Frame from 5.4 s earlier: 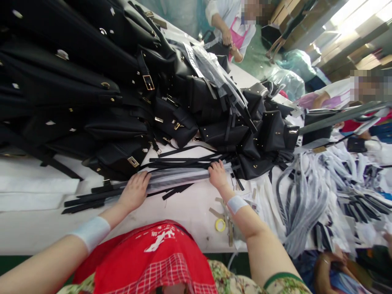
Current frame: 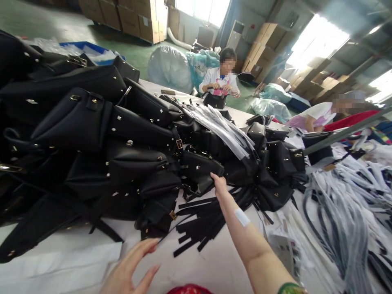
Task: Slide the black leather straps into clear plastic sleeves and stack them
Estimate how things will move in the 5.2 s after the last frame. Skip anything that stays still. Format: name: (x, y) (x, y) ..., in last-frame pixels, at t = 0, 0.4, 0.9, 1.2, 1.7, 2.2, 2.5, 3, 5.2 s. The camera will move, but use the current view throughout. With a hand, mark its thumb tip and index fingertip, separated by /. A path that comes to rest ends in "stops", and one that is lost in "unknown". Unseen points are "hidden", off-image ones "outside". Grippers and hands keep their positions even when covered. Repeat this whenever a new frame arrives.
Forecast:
black leather handbag: (201, 172) (255, 266) outside outside outside outside outside outside outside
left hand: (156, 263)/(159, 243) (233, 288)/(236, 268) outside unknown
right hand: (212, 172)/(212, 173) (289, 286)/(284, 268) outside outside outside outside outside outside outside

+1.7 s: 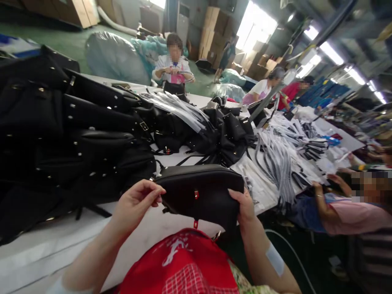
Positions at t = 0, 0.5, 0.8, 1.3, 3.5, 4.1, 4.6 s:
black leather handbag: (201, 194) (189, 219) (179, 228) (184, 224) (187, 214) (185, 213) (174, 209)
left hand: (168, 189)/(164, 193) (177, 205)/(186, 199) (169, 209)/(167, 213) (173, 214)/(176, 215) (138, 210)/(136, 217) (133, 224)/(132, 228) (130, 214)/(129, 221)
right hand: (229, 190)/(228, 184) (202, 227)/(213, 232) (201, 237)/(207, 241) (198, 240)/(203, 242) (214, 210)/(211, 210) (214, 209)/(212, 204) (202, 213)/(210, 219)

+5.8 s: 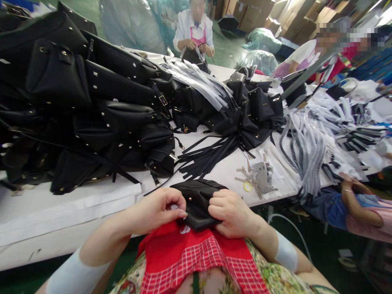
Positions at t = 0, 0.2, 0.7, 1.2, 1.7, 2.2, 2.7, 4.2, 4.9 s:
black leather handbag: (197, 204) (198, 199) (209, 167) (203, 166) (194, 165) (191, 175) (182, 181) (185, 187) (177, 194)
left hand: (186, 213)/(180, 218) (182, 200)/(175, 207) (169, 182)/(167, 190) (185, 179)/(181, 183) (163, 166)/(165, 169) (174, 179)/(172, 185) (188, 182)/(177, 192) (168, 193)/(164, 203) (150, 185)/(148, 190)
right hand: (215, 219)/(217, 222) (214, 208)/(219, 211) (230, 159)/(228, 159) unknown

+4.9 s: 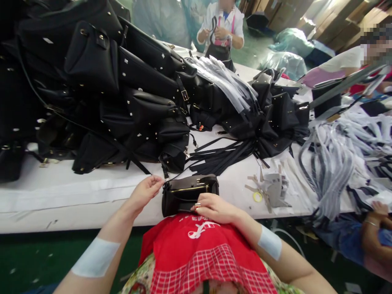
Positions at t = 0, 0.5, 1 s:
black leather handbag: (190, 194) (187, 203) (185, 203)
left hand: (164, 180)/(161, 184) (159, 199)/(162, 200) (154, 213)/(160, 209)
right hand: (196, 205)/(196, 214) (169, 206)/(167, 203) (164, 219)/(167, 215)

